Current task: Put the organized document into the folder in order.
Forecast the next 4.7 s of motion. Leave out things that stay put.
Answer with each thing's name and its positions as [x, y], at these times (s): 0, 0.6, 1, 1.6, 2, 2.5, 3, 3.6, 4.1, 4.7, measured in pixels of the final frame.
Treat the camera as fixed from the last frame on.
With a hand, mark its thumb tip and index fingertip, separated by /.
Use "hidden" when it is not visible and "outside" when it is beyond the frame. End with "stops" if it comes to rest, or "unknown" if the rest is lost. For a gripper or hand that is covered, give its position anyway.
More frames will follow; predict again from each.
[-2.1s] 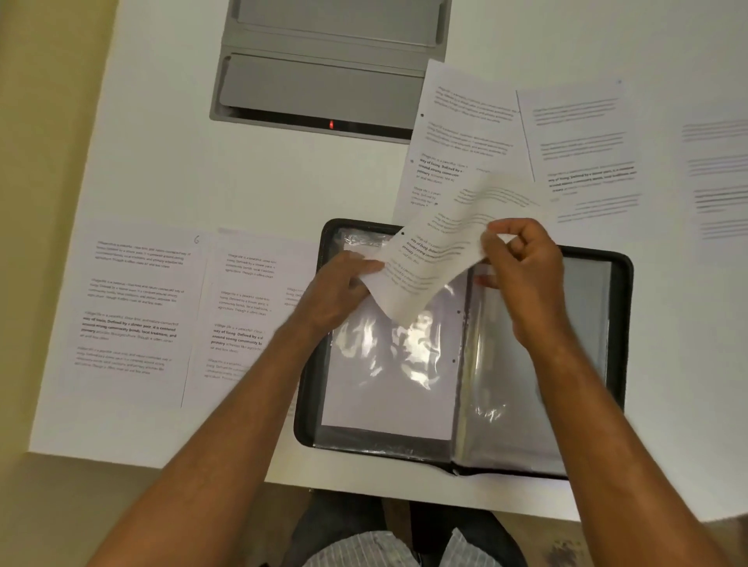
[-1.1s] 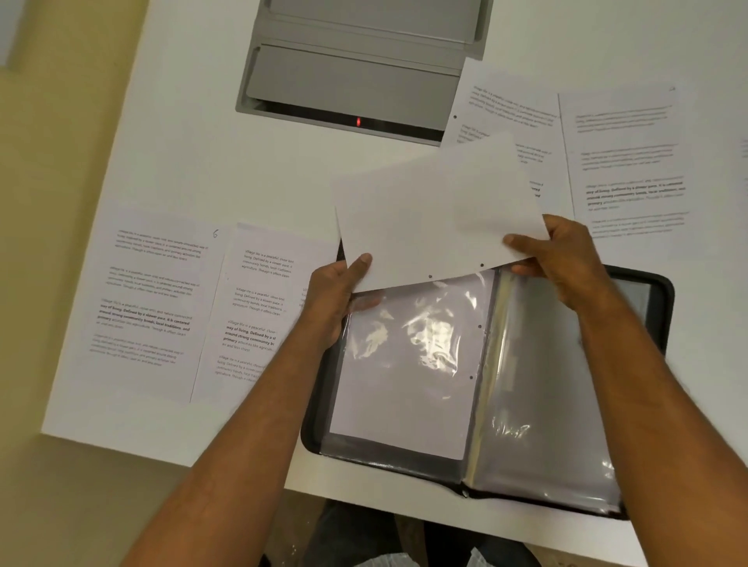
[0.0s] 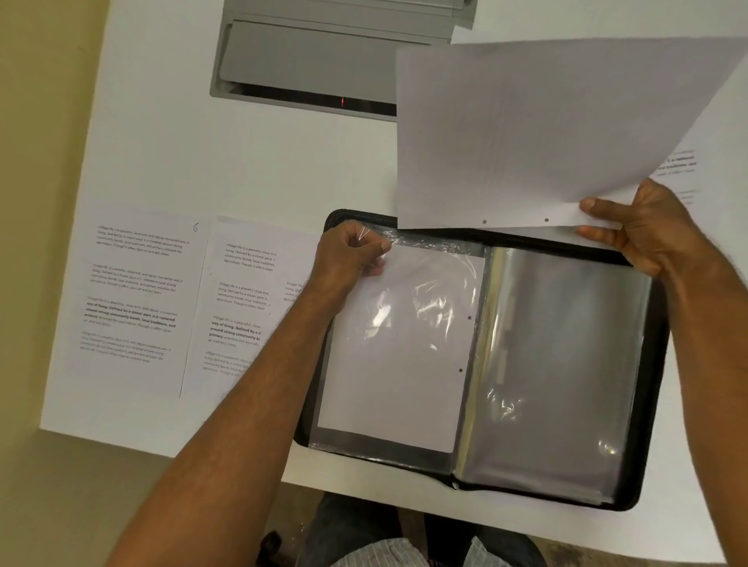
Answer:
white printed sheet with punched holes: [543, 134] [521, 126] [516, 123] [495, 138] [480, 150] [483, 146] [455, 174] [469, 152] [503, 135] [517, 117]
left hand: [388, 246]/[375, 248] [387, 246]/[376, 247] [387, 244]/[377, 246] [381, 244]/[376, 247] [376, 240]/[375, 244] [378, 240]/[380, 244] [384, 240]/[380, 242] [376, 244]/[379, 245] [374, 247]/[379, 244] [386, 241]/[393, 231]
right hand: [583, 201]/[591, 170] [580, 180]/[583, 142] [578, 178]/[575, 142] [566, 176]/[558, 142] [555, 176]/[542, 143] [561, 171]/[545, 138] [524, 163]/[525, 157] [481, 214]/[484, 207] [500, 198]/[504, 201] [510, 182]/[515, 183]

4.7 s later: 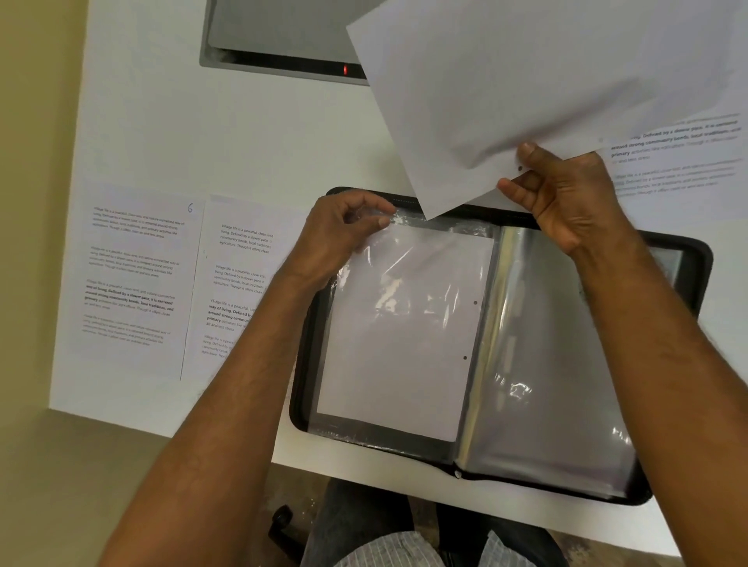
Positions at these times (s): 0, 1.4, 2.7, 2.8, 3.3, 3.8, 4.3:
white printed sheet with punched holes: [532, 76] [478, 121] [476, 127] [474, 126] [468, 125] stops
left hand: [385, 220]/[392, 209] [374, 215]/[361, 213] [356, 203]/[358, 209] [356, 205]/[359, 203] [351, 212]/[356, 217] [363, 228]/[362, 223] [358, 222]/[355, 198]
right hand: [522, 153]/[528, 154] [504, 174]/[494, 163] [512, 172]/[505, 175] [510, 172]/[504, 171] [508, 174]/[508, 176] [507, 176]/[514, 177] [506, 176]/[505, 181]

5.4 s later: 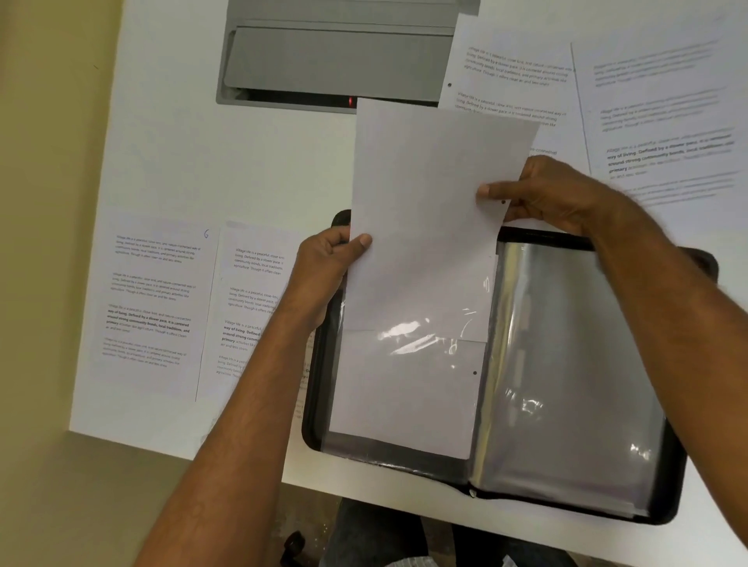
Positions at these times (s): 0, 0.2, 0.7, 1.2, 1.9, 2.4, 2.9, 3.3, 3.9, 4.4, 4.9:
white printed sheet with punched holes: [428, 222] [424, 244] [422, 271] [417, 297] [416, 312] [413, 322] [412, 335] [414, 353] [416, 367] [421, 381] [421, 381]
left hand: [366, 239]/[372, 237] [365, 253]/[370, 266] [363, 246]/[364, 266] [358, 253]/[370, 262] [355, 257]/[365, 263] [355, 251]/[367, 257] [361, 251]/[370, 255] [372, 262]/[364, 284] [354, 265]/[354, 290] [480, 348]/[477, 306] [489, 375]/[496, 330]
right hand: [484, 188]/[475, 176] [484, 182]/[477, 171] [483, 197]/[478, 180] [477, 202]/[467, 191] [435, 236]/[448, 217] [423, 246]/[432, 229] [428, 258]/[427, 244] [428, 263]/[440, 260] [437, 257]/[443, 233] [520, 364]/[580, 347] [552, 407]/[650, 436]

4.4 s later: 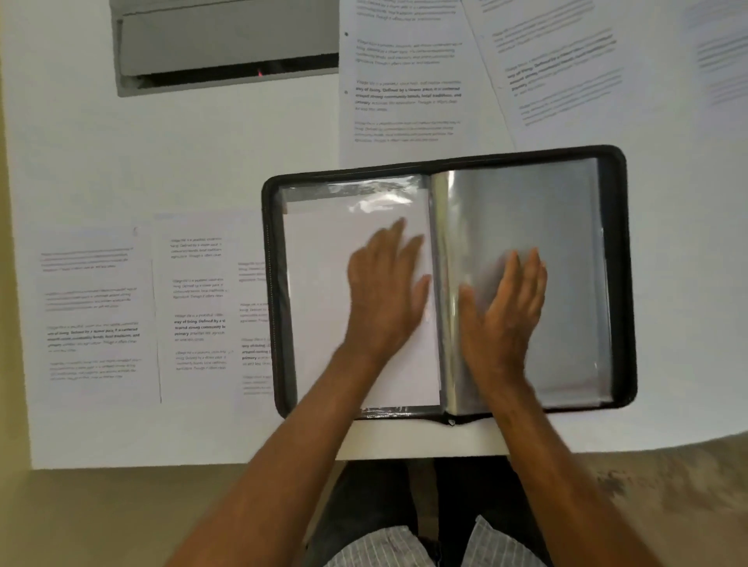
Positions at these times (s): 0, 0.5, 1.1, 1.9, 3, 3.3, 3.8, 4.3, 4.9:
white printed sheet numbered 3: [407, 76] [407, 76] [407, 76] [381, 1] [421, 264] [443, 267] [450, 255] [413, 181] [388, 75]
left hand: [426, 278]/[414, 239] [442, 305]/[439, 260] [370, 173]/[357, 151] [323, 35]/[335, 56] [369, 289]/[381, 286] [400, 295]/[403, 288] [416, 240]/[396, 254] [382, 183]/[387, 180] [358, 84]/[361, 84]
right hand: [467, 286]/[518, 257] [504, 319]/[597, 324] [494, 313]/[570, 287] [489, 306]/[570, 266] [571, 279]/[573, 297] [586, 282]/[567, 287] [581, 276]/[599, 261] [571, 189]/[598, 175] [579, 171]/[562, 161]

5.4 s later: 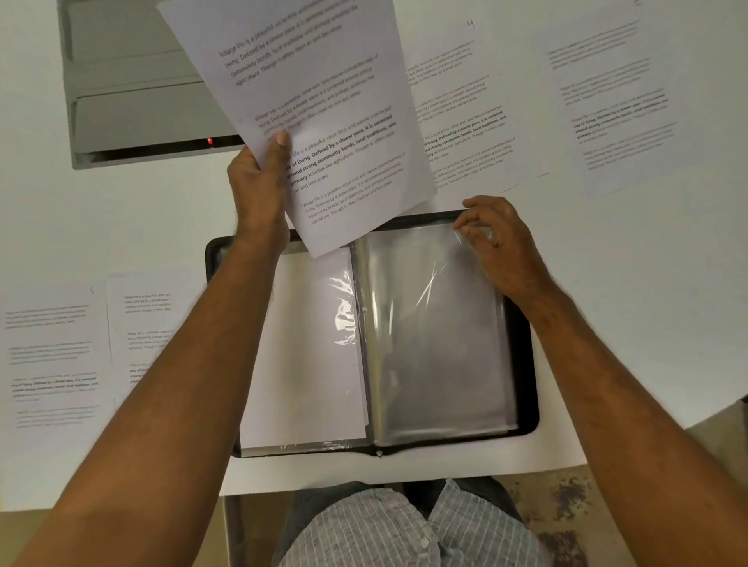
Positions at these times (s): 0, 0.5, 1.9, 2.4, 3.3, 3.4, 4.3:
white printed sheet numbered 3: [318, 117] [361, 101] [393, 91] [387, 82] [423, 123] [428, 128] [458, 123]
left hand: [288, 139]/[292, 134] [321, 118]/[324, 115] [343, 99]/[351, 98] [337, 89]/[342, 87] [370, 126]/[376, 128] [376, 136]/[381, 137] [397, 202]/[394, 196]
right hand: [467, 228]/[456, 225] [467, 226]/[462, 221] [468, 211]/[463, 231] [453, 240]/[455, 229] [461, 224]/[458, 207] [461, 213]/[460, 196] [464, 190]/[467, 176]

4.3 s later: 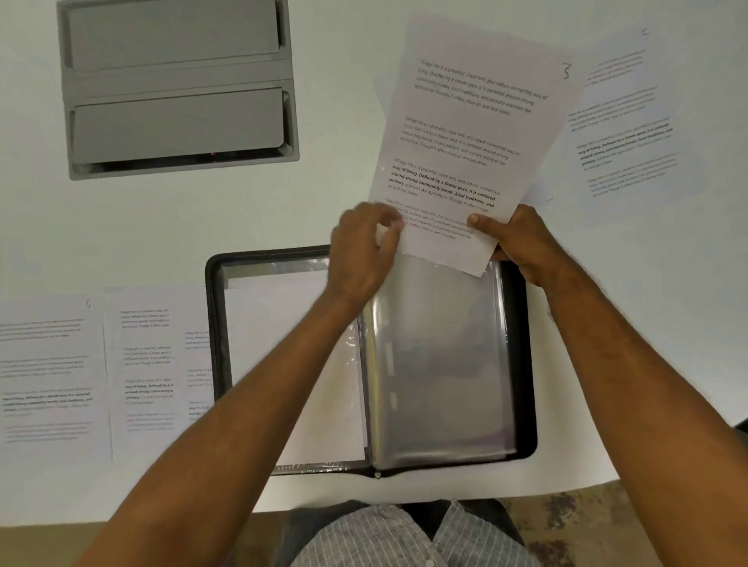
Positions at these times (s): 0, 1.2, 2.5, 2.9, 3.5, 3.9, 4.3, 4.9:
white printed sheet numbered 3: [465, 150] [453, 164] [424, 193] [421, 223] [430, 236] [428, 231] [428, 252] [428, 293]
left hand: [402, 229]/[400, 221] [393, 263]/[390, 261] [381, 259]/[382, 260] [380, 255]/[381, 256] [357, 233]/[357, 229] [363, 233]/[360, 247] [363, 242]/[355, 254] [361, 236]/[355, 251]
right hand: [470, 217]/[473, 202] [471, 220]/[466, 203] [456, 248]/[447, 224] [453, 226]/[450, 215] [461, 199]/[461, 187] [464, 188]/[461, 177] [460, 203]/[456, 190] [453, 218]/[453, 205]

